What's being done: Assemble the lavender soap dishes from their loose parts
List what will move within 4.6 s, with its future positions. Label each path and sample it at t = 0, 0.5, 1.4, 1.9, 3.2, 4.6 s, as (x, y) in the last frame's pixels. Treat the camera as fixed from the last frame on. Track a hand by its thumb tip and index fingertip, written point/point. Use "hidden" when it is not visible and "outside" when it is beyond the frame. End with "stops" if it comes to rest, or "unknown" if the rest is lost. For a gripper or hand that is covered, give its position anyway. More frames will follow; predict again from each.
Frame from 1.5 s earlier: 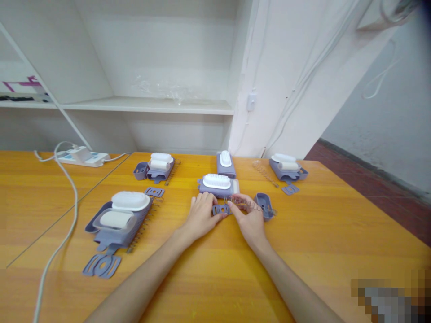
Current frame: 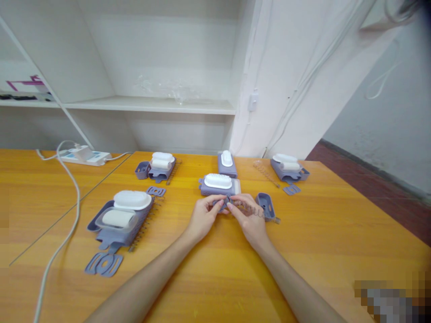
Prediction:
metal coil spring: (255, 212) (254, 212) (253, 216) (252, 217) (245, 209) (243, 207)
left hand: (226, 202)/(228, 198) (226, 202)/(227, 197) (223, 201)/(217, 194) (223, 199)/(220, 191) stops

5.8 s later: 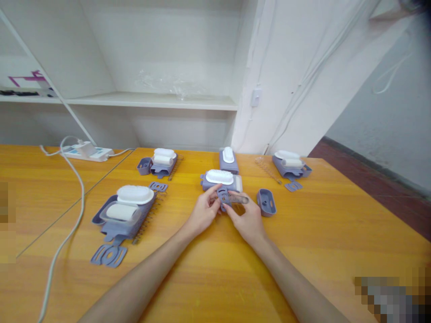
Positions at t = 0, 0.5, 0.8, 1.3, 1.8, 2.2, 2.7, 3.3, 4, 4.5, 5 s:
lavender slotted plate: (224, 199) (224, 200) (224, 202) (225, 205) (223, 196) (218, 194) (216, 196) (238, 179) (261, 192) (275, 183) (264, 180)
metal coil spring: (236, 199) (218, 190) (215, 199) (227, 208) (231, 180) (229, 181) (235, 183) (254, 188) (252, 196) (258, 194) (250, 192)
lavender end cap: (267, 202) (267, 202) (267, 202) (267, 202) (267, 202) (267, 202) (267, 202) (270, 199) (235, 208) (235, 210) (232, 206)
left hand: (226, 199)/(223, 184) (226, 199)/(225, 185) (227, 202)/(227, 188) (226, 204)/(228, 191) (223, 197)/(221, 185) (218, 193)/(216, 185) (217, 196)/(218, 189) (220, 196)/(214, 182) (218, 199)/(221, 191) (236, 222)/(233, 192) (235, 215)/(233, 198)
right hand: (227, 204)/(227, 192) (229, 200)/(228, 197) (229, 200)/(229, 195) (229, 201)/(229, 195) (231, 200)/(229, 195) (237, 205)/(230, 197) (236, 207)/(226, 199) (242, 203)/(243, 183) (232, 208)/(239, 186) (248, 201)/(249, 183) (244, 199)/(241, 187)

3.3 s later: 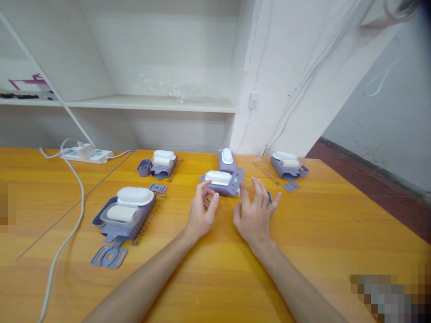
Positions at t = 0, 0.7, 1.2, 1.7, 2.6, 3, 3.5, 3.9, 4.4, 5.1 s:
lavender slotted plate: (236, 179) (259, 192) (273, 184) (262, 181) (258, 183) (259, 185) (256, 186) (253, 187) (246, 186) (253, 182)
metal coil spring: (252, 188) (250, 196) (256, 194) (248, 192) (245, 194) (245, 196) (242, 197) (241, 196) (236, 197) (240, 194)
lavender end cap: (267, 199) (234, 208) (234, 211) (231, 207) stops
left hand: (219, 196)/(213, 183) (218, 200)/(220, 192) (235, 222)/(232, 193) (234, 216)/(231, 199) stops
right hand: (241, 203)/(241, 184) (231, 209)/(238, 186) (247, 201)/(247, 184) (243, 200)/(239, 188) (241, 201)/(236, 190) (241, 202)/(236, 191) (238, 202)/(233, 192) (237, 203)/(232, 193) (236, 202)/(229, 197) (236, 202)/(232, 189)

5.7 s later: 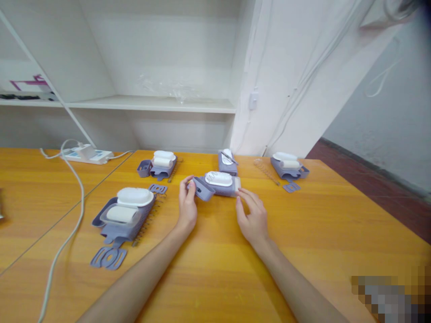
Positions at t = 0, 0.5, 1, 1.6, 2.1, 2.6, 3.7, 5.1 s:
lavender slotted plate: (227, 158) (197, 147) (225, 163) (218, 158) (224, 160) (225, 162) (230, 181) hidden
metal coil spring: (214, 172) (195, 166) (209, 175) (206, 172) (209, 173) (211, 174) (212, 183) (215, 194)
lavender end cap: (203, 188) (194, 185) (194, 188) (193, 187) (195, 187) (196, 188) (191, 186) (208, 194)
lavender soap dish body with white brush: (221, 184) (223, 186) (225, 194) (224, 198) (225, 198) (226, 197) (257, 188) (238, 195)
left hand: (193, 182)/(193, 178) (185, 179)/(187, 181) (188, 177)/(193, 179) (188, 180)/(195, 178) (190, 180)/(197, 179) (192, 180)/(200, 180) (184, 175)/(189, 179) (211, 187)/(209, 180)
right hand: (239, 200)/(235, 193) (235, 201)/(235, 189) (223, 208)/(238, 181) (228, 209)/(238, 185) (248, 193)/(240, 189) (245, 194)/(249, 183) (277, 187)/(276, 186) (261, 189)/(262, 180)

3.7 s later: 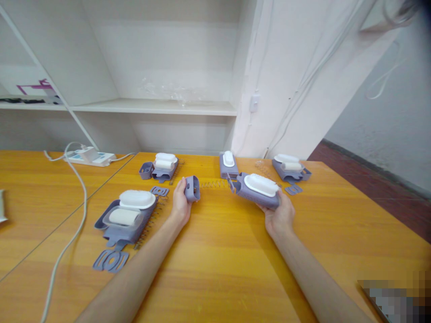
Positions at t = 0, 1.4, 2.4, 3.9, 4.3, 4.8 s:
metal coil spring: (214, 186) (217, 197) hidden hidden hidden hidden
lavender end cap: (193, 188) (210, 197) (206, 197) (202, 199) (203, 198) (221, 227)
lavender soap dish body with white brush: (259, 190) (240, 198) (234, 198) (227, 199) (227, 199) (236, 212)
left hand: (186, 177)/(191, 181) (213, 190)/(211, 183) (214, 191)/(208, 182) (204, 188)/(205, 185) (205, 189)/(206, 185) (215, 194)/(220, 199)
right hand: (279, 190)/(278, 189) (263, 191)/(264, 182) (255, 194)/(256, 185) (246, 198)/(251, 183) (248, 199)/(252, 184) (253, 192)/(252, 190)

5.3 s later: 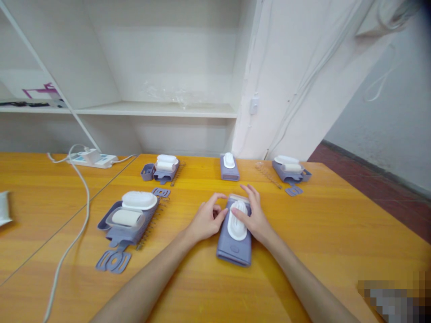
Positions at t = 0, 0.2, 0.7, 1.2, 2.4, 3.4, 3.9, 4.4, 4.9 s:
lavender end cap: (234, 255) (234, 256) (236, 255) (295, 243) (357, 258) (371, 253) stops
lavender soap dish body with white brush: (236, 228) (237, 229) (235, 227) (279, 218) (335, 230) (338, 220) stops
left hand: (229, 209)/(228, 200) (231, 210)/(228, 199) (224, 203)/(222, 195) (224, 202)/(223, 196) (224, 209)/(227, 202) (227, 212)/(222, 215) stops
right hand: (232, 207)/(241, 187) (231, 206)/(237, 188) (231, 225)/(232, 200) (273, 209)/(270, 196) (309, 203)/(322, 198) (247, 205)/(245, 198) (261, 185)/(257, 183) (282, 169)/(290, 162) (284, 169)/(291, 170)

